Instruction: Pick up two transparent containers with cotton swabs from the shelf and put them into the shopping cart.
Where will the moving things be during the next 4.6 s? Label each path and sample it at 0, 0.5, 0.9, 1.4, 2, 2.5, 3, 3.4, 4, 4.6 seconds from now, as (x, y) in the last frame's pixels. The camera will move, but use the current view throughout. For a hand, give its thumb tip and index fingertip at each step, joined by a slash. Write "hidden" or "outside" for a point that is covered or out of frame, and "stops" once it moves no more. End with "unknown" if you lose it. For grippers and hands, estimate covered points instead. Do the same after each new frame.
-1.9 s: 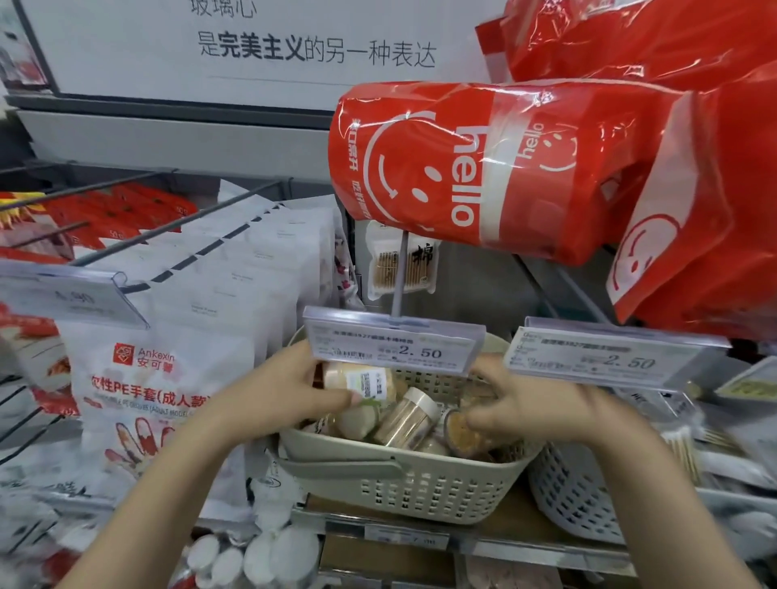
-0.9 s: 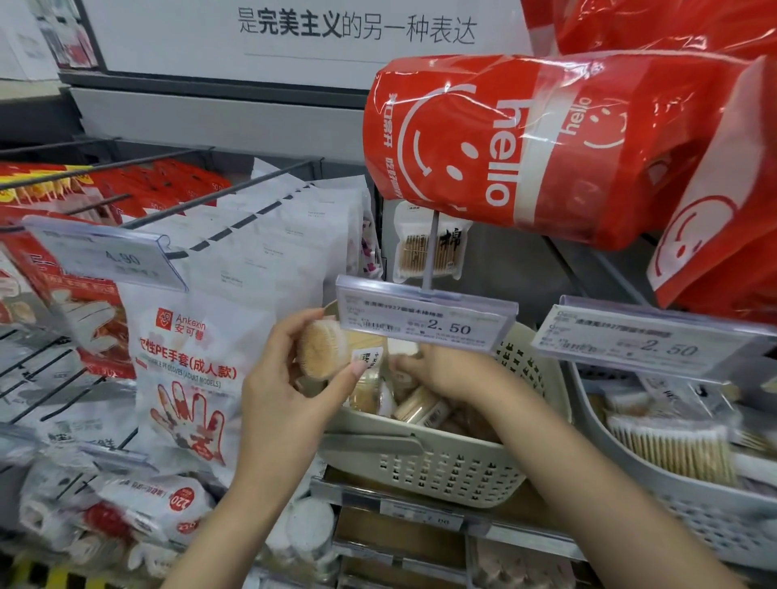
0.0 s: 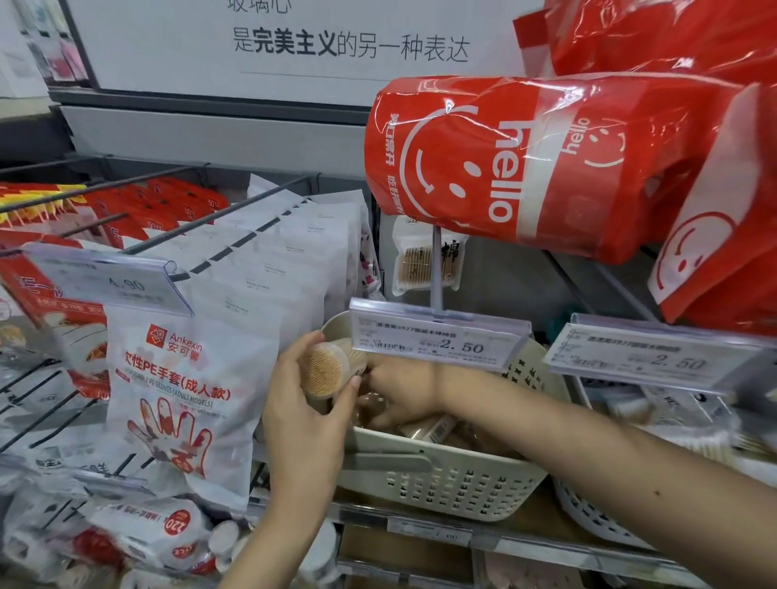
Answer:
clear swab container with green label: (330, 368) (327, 367) (352, 441) outside hidden hidden outside outside outside outside
clear swab container with green label: (369, 407) (371, 400) (501, 415) outside hidden outside outside outside outside outside
left hand: (359, 380)/(326, 334) (357, 377)/(322, 334) (376, 440)/(311, 378) outside unknown
right hand: (366, 419)/(377, 400) (371, 413)/(378, 389) (489, 446)/(477, 369) outside unknown

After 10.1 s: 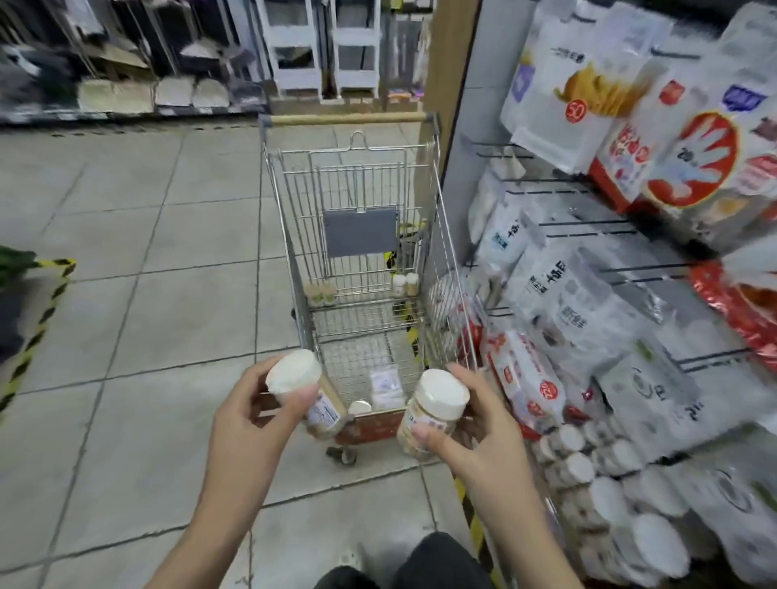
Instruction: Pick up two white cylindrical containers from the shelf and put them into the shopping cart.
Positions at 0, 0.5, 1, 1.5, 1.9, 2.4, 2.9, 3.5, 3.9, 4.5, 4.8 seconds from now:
white-lidded cylindrical container: (306, 391) (333, 272) (351, 276) (359, 285) (368, 285) stops
white-lidded cylindrical container: (432, 412) (402, 285) (394, 281) (386, 287) stops
left hand: (323, 392)/(306, 367) (341, 270)/(330, 263) (360, 280)/(350, 269) (367, 286)/(356, 281) (375, 287)/(364, 281) (379, 284)/(369, 280) (374, 286)/(366, 280) (363, 308)/(359, 302) (344, 360)/(351, 345) (549, 543)/(572, 531) outside
right hand: (412, 432)/(439, 367) (388, 300)/(401, 275) (387, 291)/(393, 275) (381, 293)/(390, 281) (379, 293)/(391, 282) (379, 291)/(391, 283) (387, 294)/(391, 292) (379, 326)/(379, 321) (402, 372)/(400, 362) outside outside

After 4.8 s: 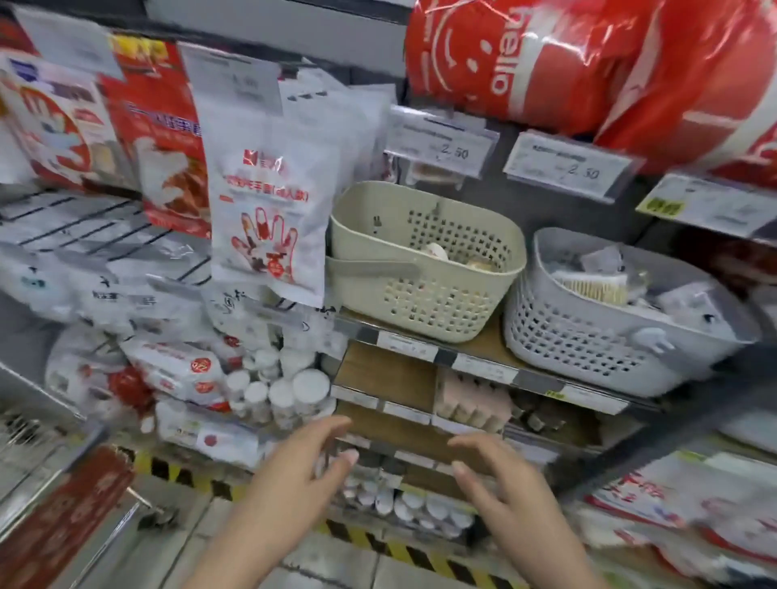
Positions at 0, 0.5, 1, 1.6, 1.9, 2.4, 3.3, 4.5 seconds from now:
white-lidded cylindrical container: (433, 253) (433, 253) (438, 255) (423, 234) (425, 230) (423, 211) outside outside
white-lidded cylindrical container: (478, 265) (478, 265) (478, 265) (446, 273) (458, 253) (476, 222) (89, 441) outside
left hand: (355, 442)/(358, 407) (413, 351)/(429, 333) (452, 260)/(448, 245) (427, 247)/(433, 223) (433, 238)/(439, 212) (436, 244)/(434, 190) outside outside
right hand: (444, 455)/(437, 445) (504, 378)/(495, 371) (475, 230)/(470, 224) (458, 275)/(468, 270) (451, 262)/(470, 247) (463, 250)/(478, 204) (95, 489)/(95, 425) outside

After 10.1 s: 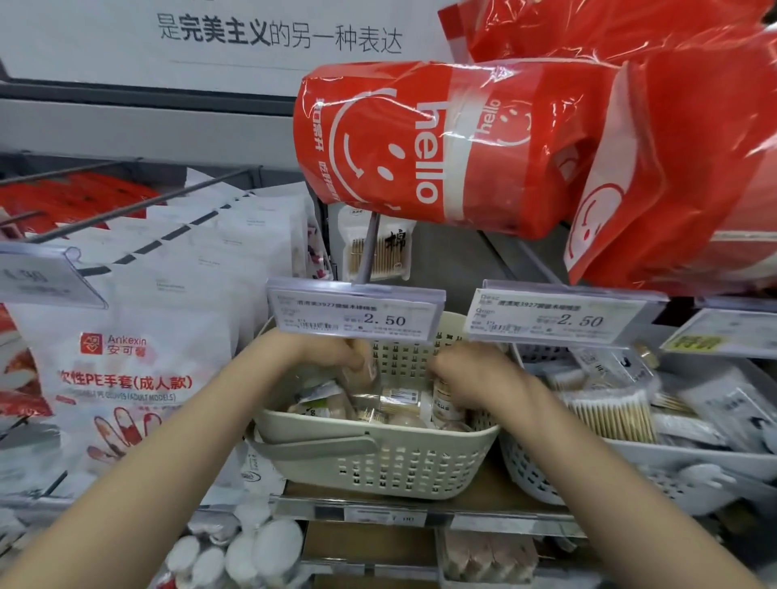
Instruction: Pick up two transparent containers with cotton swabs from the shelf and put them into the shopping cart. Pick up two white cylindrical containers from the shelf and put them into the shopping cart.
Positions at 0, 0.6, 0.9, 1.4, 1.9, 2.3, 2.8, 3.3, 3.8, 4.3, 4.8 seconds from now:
clear swab container with green label: (358, 367) (326, 349) (326, 346) (355, 398) outside hidden hidden outside outside outside outside
clear swab container with green label: (323, 402) (314, 402) (329, 388) (476, 393) outside hidden hidden outside outside outside outside
left hand: (363, 365)/(366, 354) (328, 326)/(312, 332) (328, 324)/(311, 330) (387, 425)/(345, 367) unknown
right hand: (451, 387)/(433, 373) (314, 418)/(322, 400) (332, 409)/(334, 381) (453, 419)/(474, 359) outside unknown

